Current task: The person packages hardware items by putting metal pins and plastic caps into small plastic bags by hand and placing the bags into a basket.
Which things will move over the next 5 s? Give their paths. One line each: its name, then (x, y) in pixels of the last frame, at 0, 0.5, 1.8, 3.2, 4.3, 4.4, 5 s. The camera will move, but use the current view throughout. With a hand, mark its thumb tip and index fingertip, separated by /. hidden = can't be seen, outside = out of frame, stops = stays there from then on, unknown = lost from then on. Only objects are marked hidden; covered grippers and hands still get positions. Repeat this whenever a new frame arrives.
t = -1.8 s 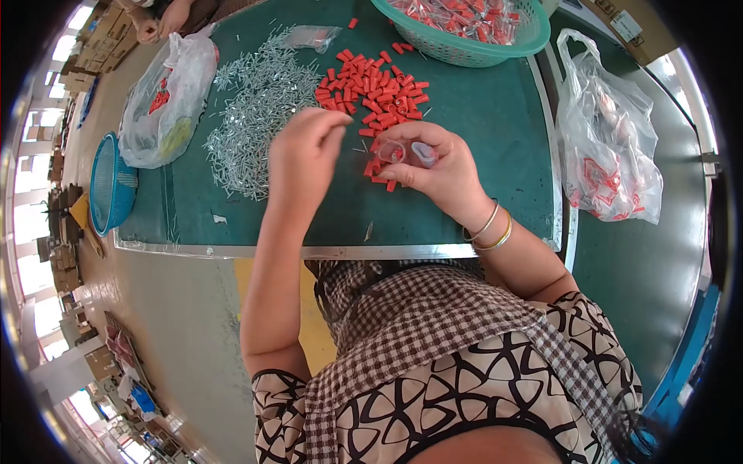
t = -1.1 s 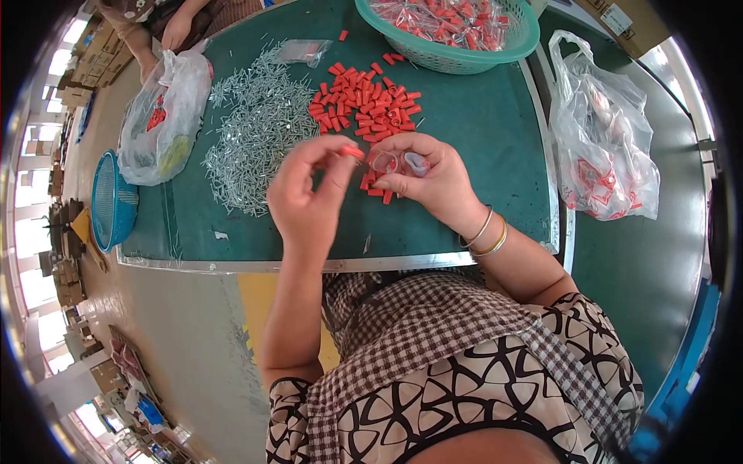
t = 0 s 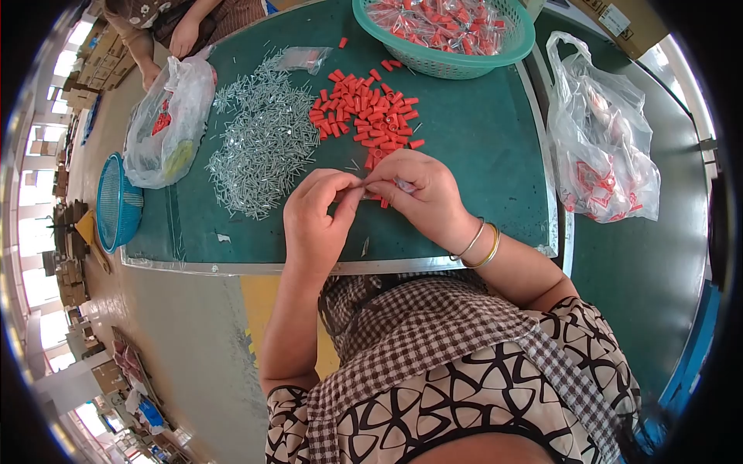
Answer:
small clear zip bag: hidden hidden (367, 190) hidden (353, 216) (354, 222) (347, 220)
folded bunch of empty clear bags: (405, 184) (404, 181) (381, 180) hidden hidden hidden (384, 197)
left hand: (355, 189)/(354, 181) (343, 192)/(340, 188) (374, 197)/(364, 188) (343, 210)/(346, 159) (343, 199)/(347, 199) (346, 200)/(349, 199) (335, 195)/(340, 193)
right hand: (374, 188)/(373, 182) (377, 184)/(375, 182) (369, 183)/(337, 157) (357, 209)/(348, 190) (348, 211)/(370, 217) (347, 210)/(372, 220) (351, 206)/(355, 210)

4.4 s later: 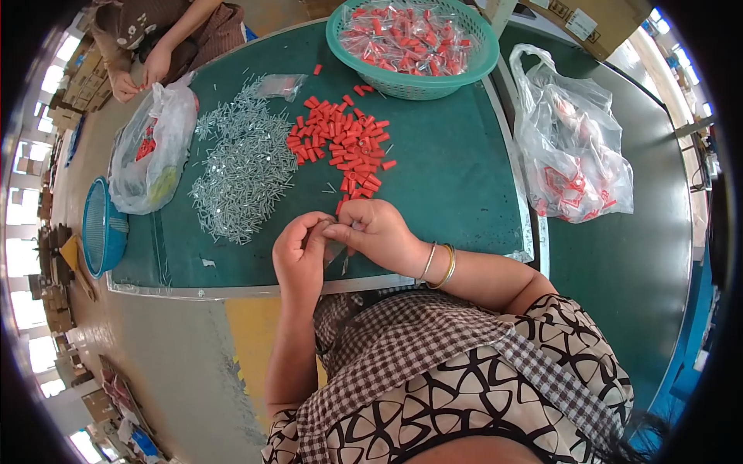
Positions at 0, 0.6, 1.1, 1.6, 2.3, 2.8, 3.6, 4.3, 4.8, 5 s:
small clear zip bag: (332, 241) (325, 240) (329, 229) (377, 175) (359, 177) (343, 205) (338, 234) (348, 237) (346, 246) (347, 239)
folded bunch of empty clear bags: hidden (359, 217) (361, 211) (427, 167) (405, 182) (379, 207) (369, 235) (370, 221) (364, 230) (367, 224)
left hand: (323, 221)/(327, 220) (313, 217)/(318, 215) (315, 208)/(319, 206) (282, 95)/(281, 93) (367, 196)/(360, 188) (336, 214)/(332, 210) (333, 231)/(333, 231) (336, 240)/(340, 229) stops
right hand: (325, 231)/(349, 238) (329, 226)/(333, 230) (332, 214)/(332, 224) (399, 161)/(391, 169) (372, 190)/(382, 185) (358, 211)/(368, 207) (343, 256)/(330, 221) (345, 253)/(338, 225) (354, 251)/(329, 239) (349, 247)/(332, 235)

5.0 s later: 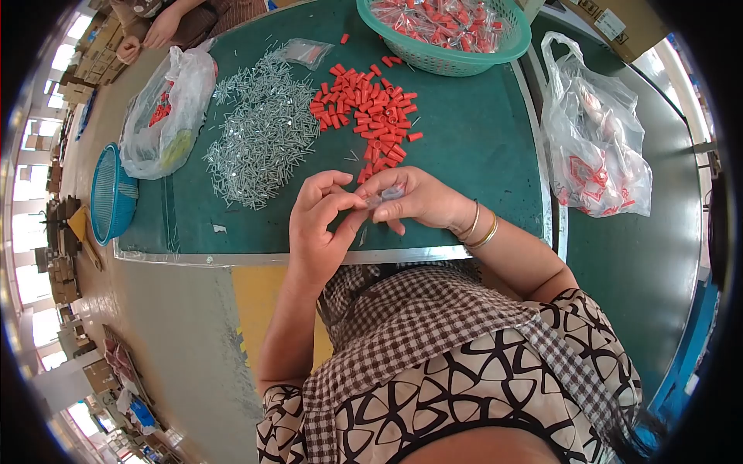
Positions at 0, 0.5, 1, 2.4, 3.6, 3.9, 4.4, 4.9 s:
small clear zip bag: (370, 206) (364, 202) (361, 202) (378, 211) (385, 176) (392, 163) (386, 174) (388, 176)
folded bunch of empty clear bags: (392, 193) (382, 205) hidden (397, 201) (413, 172) (423, 161) (412, 171) (409, 173)
left hand: (362, 211)/(360, 199) (363, 206)/(352, 193) (358, 208)/(347, 205) (368, 225)/(369, 211) (365, 172)/(370, 155) (353, 175)/(350, 166) (361, 175)/(370, 161) (363, 191)/(378, 175)
right hand: (373, 214)/(354, 202) (371, 203)/(341, 180) (377, 199)/(345, 177) (372, 241)/(363, 209) (382, 197)/(375, 165) (385, 187)/(380, 153) (380, 192)/(376, 159) (378, 195)/(370, 164)

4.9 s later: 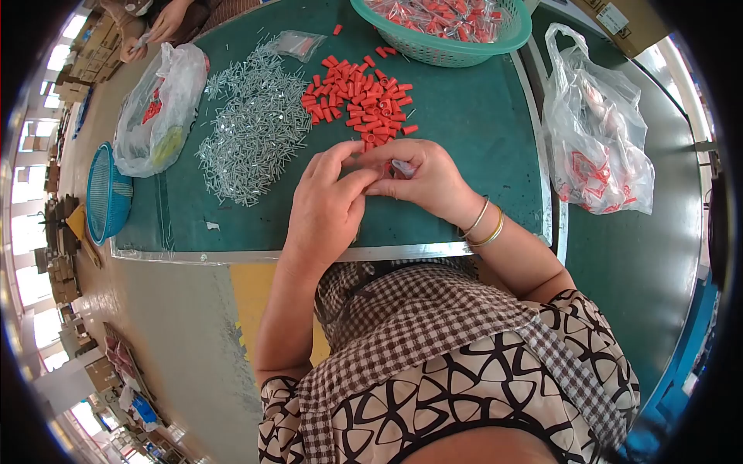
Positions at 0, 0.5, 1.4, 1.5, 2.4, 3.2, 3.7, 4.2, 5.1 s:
small clear zip bag: (381, 172) (392, 141) (412, 118) (406, 125) (467, 87) (410, 125) (420, 106) (430, 99) (402, 146)
folded bunch of empty clear bags: (403, 168) (425, 142) (449, 122) (441, 129) (501, 105) (445, 129) (449, 116) (462, 111) (428, 143)
left hand: (355, 187)/(370, 171) (338, 149)/(338, 142) (343, 138)/(341, 133) (334, 135)/(332, 130) (418, 115)/(415, 114) (396, 120)/(395, 109) (392, 159)/(393, 151) (404, 145)/(406, 143) (384, 155)/(387, 142)
right hand: (370, 192)/(362, 159) (387, 158)/(380, 128) (406, 138)/(402, 103) (400, 147)/(396, 112) (451, 104)/(458, 63) (403, 147)/(399, 104) (410, 121)/(416, 90) (419, 118)/(423, 84) (390, 167)/(382, 118)

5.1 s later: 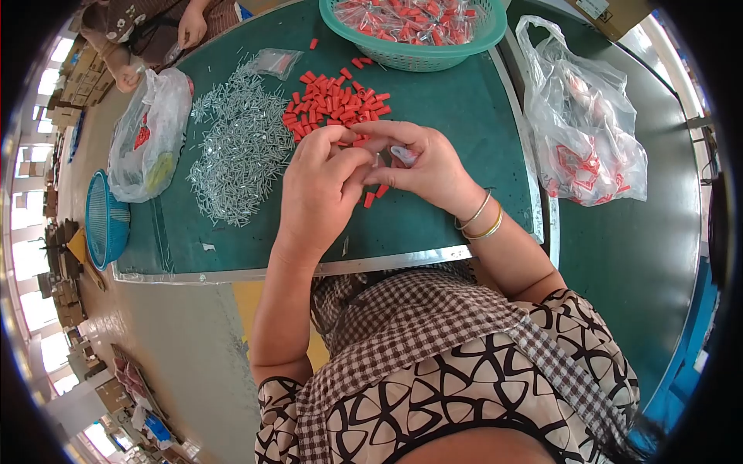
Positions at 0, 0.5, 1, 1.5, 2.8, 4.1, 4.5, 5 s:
small clear zip bag: (377, 160) (360, 171) (349, 179) (347, 183) (344, 189) hidden hidden hidden
small clear zip bag: hidden hidden hidden hidden hidden hidden (356, 181) (319, 176)
folded bunch of empty clear bags: (403, 154) (392, 165) (393, 168) (390, 171) (388, 173) (378, 150) (364, 170) hidden
left hand: (361, 170)/(363, 158) (352, 176)/(342, 167) (340, 180)/(332, 177) (340, 182)/(337, 174) (343, 187)/(339, 183) (325, 197)/(326, 190) (339, 177)/(331, 171) (315, 183)/(312, 193)
right hand: (367, 183)/(356, 133) (359, 191)/(351, 149) (358, 190)/(351, 160) (358, 190)/(353, 174) (359, 184)/(358, 180) (370, 139)/(341, 118) (354, 167)/(321, 144) (342, 217)/(327, 188)

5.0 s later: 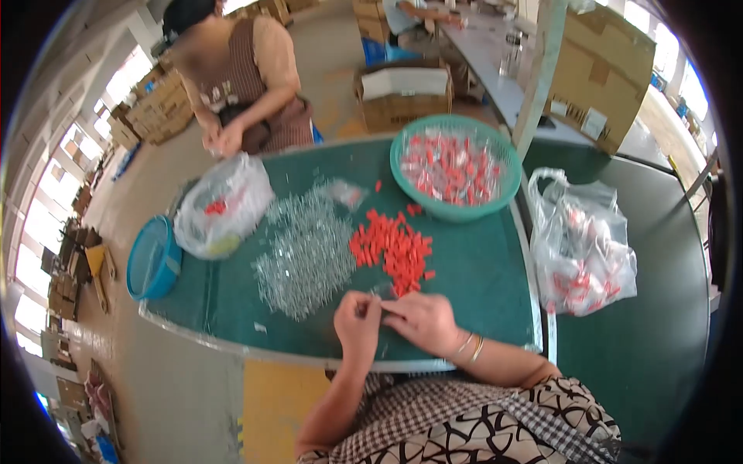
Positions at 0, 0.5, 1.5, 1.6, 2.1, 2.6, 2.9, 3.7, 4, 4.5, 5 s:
small clear zip bag: (380, 293) (386, 304) (389, 311) (385, 310) (382, 305) (379, 306) (384, 310) (383, 310) (385, 305) (379, 305) (379, 318)
left hand: (374, 298)/(371, 304) (387, 302)/(377, 284) (382, 308)/(380, 297) (376, 308)/(374, 299) (371, 306)/(366, 301) (377, 312)/(373, 311) (377, 314)/(375, 311) (375, 317)/(373, 313) (377, 312)/(375, 309) (372, 310)/(369, 308) (369, 319)/(370, 315)
right hand: (392, 324)/(386, 302) (395, 301)/(390, 299) (391, 299)/(391, 310) (394, 297)/(389, 308) (390, 308)/(393, 306) (390, 319)/(396, 311) (392, 315)/(399, 310) (396, 312)/(396, 310) (396, 311)/(401, 309) (396, 313)/(399, 301) (386, 334)/(376, 303)

